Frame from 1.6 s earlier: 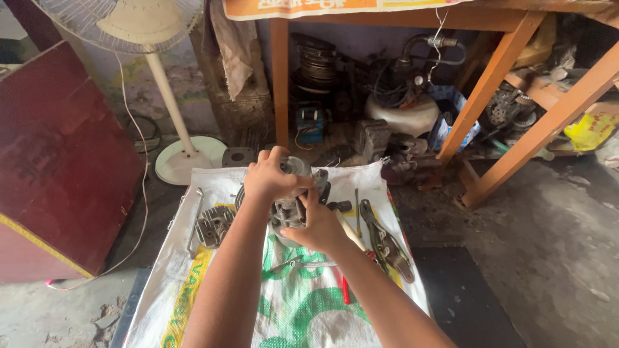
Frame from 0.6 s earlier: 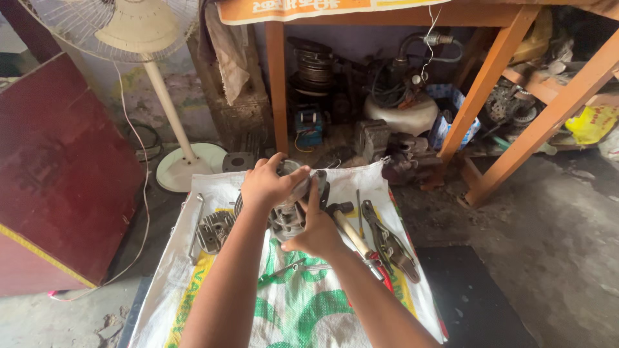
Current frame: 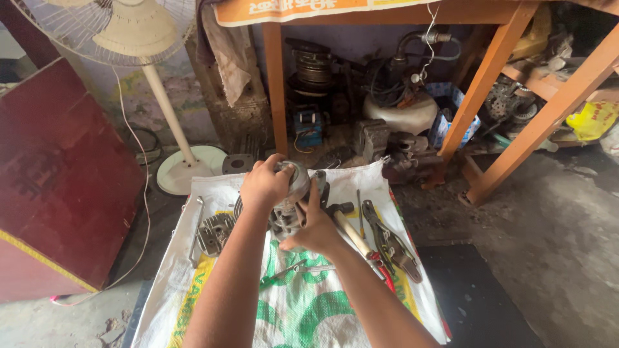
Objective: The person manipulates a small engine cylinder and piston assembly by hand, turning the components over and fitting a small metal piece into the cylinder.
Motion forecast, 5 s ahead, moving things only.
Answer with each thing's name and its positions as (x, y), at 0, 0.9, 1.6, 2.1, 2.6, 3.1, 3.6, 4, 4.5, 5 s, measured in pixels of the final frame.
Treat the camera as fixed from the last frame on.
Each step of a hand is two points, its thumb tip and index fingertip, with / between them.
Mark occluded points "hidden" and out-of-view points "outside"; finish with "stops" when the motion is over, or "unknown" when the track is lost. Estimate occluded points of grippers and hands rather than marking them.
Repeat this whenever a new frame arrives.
right hand: (284, 249)/(318, 180) (285, 242)/(322, 175) (308, 242)/(320, 176) (307, 241)/(318, 185) (298, 235)/(286, 218) (296, 254)/(278, 202) (285, 252)/(265, 210) (303, 259)/(281, 210) (312, 255)/(282, 209) (313, 256)/(272, 225)

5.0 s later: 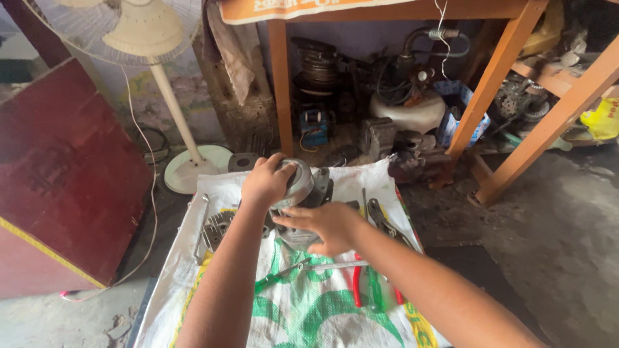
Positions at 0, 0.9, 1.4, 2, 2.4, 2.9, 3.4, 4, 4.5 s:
dark metal T-handle socket wrench: hidden (331, 200) (337, 206) (351, 206) (355, 216) (360, 215) (352, 214) (360, 214) (346, 219)
left hand: (291, 167)/(284, 157) (293, 161)/(284, 153) (294, 162)/(285, 153) (293, 162)/(284, 153) (294, 161)/(286, 152) (294, 160)/(285, 152) (307, 164)/(306, 155) (352, 217)/(365, 197) (350, 221)/(346, 212)
right hand: (316, 252)/(276, 220) (336, 220)/(330, 187) (336, 212)/(333, 197) (349, 208)/(347, 205) (356, 215)/(356, 210) (353, 220)/(359, 216) (353, 223)/(353, 217) stops

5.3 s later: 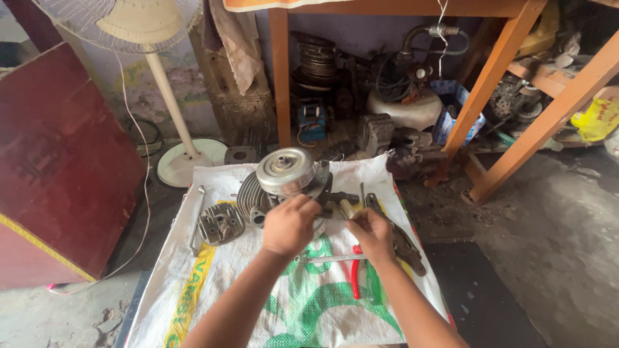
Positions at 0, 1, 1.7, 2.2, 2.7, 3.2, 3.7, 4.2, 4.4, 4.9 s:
dark metal T-handle socket wrench: (311, 200) (304, 194) (302, 195) (306, 197) (300, 203) (305, 202) (298, 200) (302, 202) (299, 200) (297, 197)
left hand: (310, 215)/(316, 212) (293, 221)/(293, 190) (287, 218)/(282, 190) (293, 221)/(297, 194) (282, 221)/(288, 204) (290, 225)/(294, 194) (281, 225)/(277, 193) (280, 221)/(280, 196) (280, 227)/(275, 206) (277, 223)/(273, 195)
right hand: (347, 223)/(353, 222) (346, 225)/(352, 226) (346, 226)/(352, 227) (347, 225)/(351, 227) (348, 225)/(353, 226) (347, 226)/(353, 227) (347, 227)/(353, 227) (321, 218)/(324, 182) (319, 221)/(323, 185) (318, 224)/(325, 183)

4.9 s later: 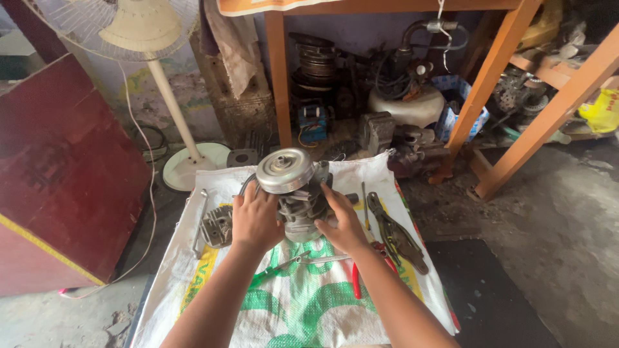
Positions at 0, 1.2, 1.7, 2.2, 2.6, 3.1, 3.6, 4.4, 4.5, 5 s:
dark metal T-handle socket wrench: (296, 197) (305, 197) (298, 196) (297, 197) (298, 198) (306, 206) (301, 192) (296, 195) (295, 199) (299, 200)
left hand: (276, 223)/(272, 196) (289, 226)/(291, 190) (281, 223)/(280, 184) (278, 215)/(278, 195) (280, 222)/(274, 190) (288, 220)/(291, 193) (283, 217)/(276, 188) (277, 227)/(271, 200) (283, 226)/(274, 199) (283, 231)/(282, 189)

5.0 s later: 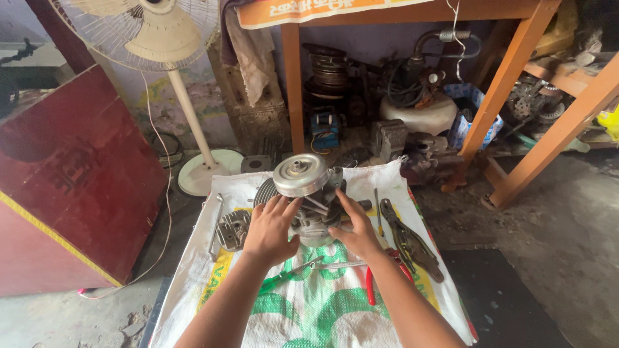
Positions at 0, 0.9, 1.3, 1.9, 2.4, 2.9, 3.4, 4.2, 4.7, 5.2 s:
dark metal T-handle socket wrench: (313, 205) (308, 203) (313, 209) (317, 214) (316, 202) (319, 216) (331, 224) (341, 216) (340, 220) (340, 212)
left hand: (297, 235)/(297, 194) (294, 232)/(292, 201) (299, 235)/(298, 198) (300, 235)/(304, 202) (296, 227)/(296, 198) (307, 223)/(305, 203) (325, 233)/(321, 229) (333, 233)/(330, 226) (333, 236)/(326, 233) (334, 224)/(330, 223)
right hand: (331, 232)/(337, 190) (331, 232)/(338, 190) (332, 233)/(337, 191) (331, 231)/(338, 190) (332, 234)/(340, 190) (332, 234)/(339, 190) (333, 233)/(338, 193) (340, 228)/(342, 223) (339, 231)/(341, 223) (339, 224)/(338, 217)

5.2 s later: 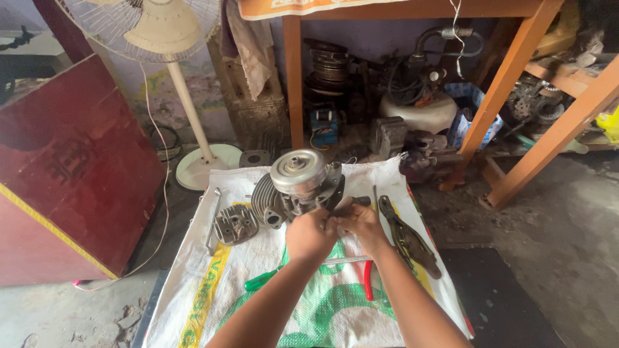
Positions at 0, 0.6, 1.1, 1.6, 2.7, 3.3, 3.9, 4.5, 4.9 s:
dark metal T-handle socket wrench: (339, 209) (338, 216) (347, 223) (346, 224) (348, 220) (328, 192) (329, 191) (335, 186) (327, 190)
left hand: (334, 221)/(329, 220) (328, 220)/(325, 213) (325, 193)/(327, 178) (328, 173)/(309, 162) (331, 174)/(298, 150) stops
right hand: (338, 221)/(338, 214) (335, 230)/(334, 222) (350, 218)/(351, 211) (345, 215)/(343, 213) (350, 207)/(350, 205) (318, 203)/(317, 189) (314, 200)/(314, 188) (317, 218)/(319, 192) (300, 224)/(303, 194)

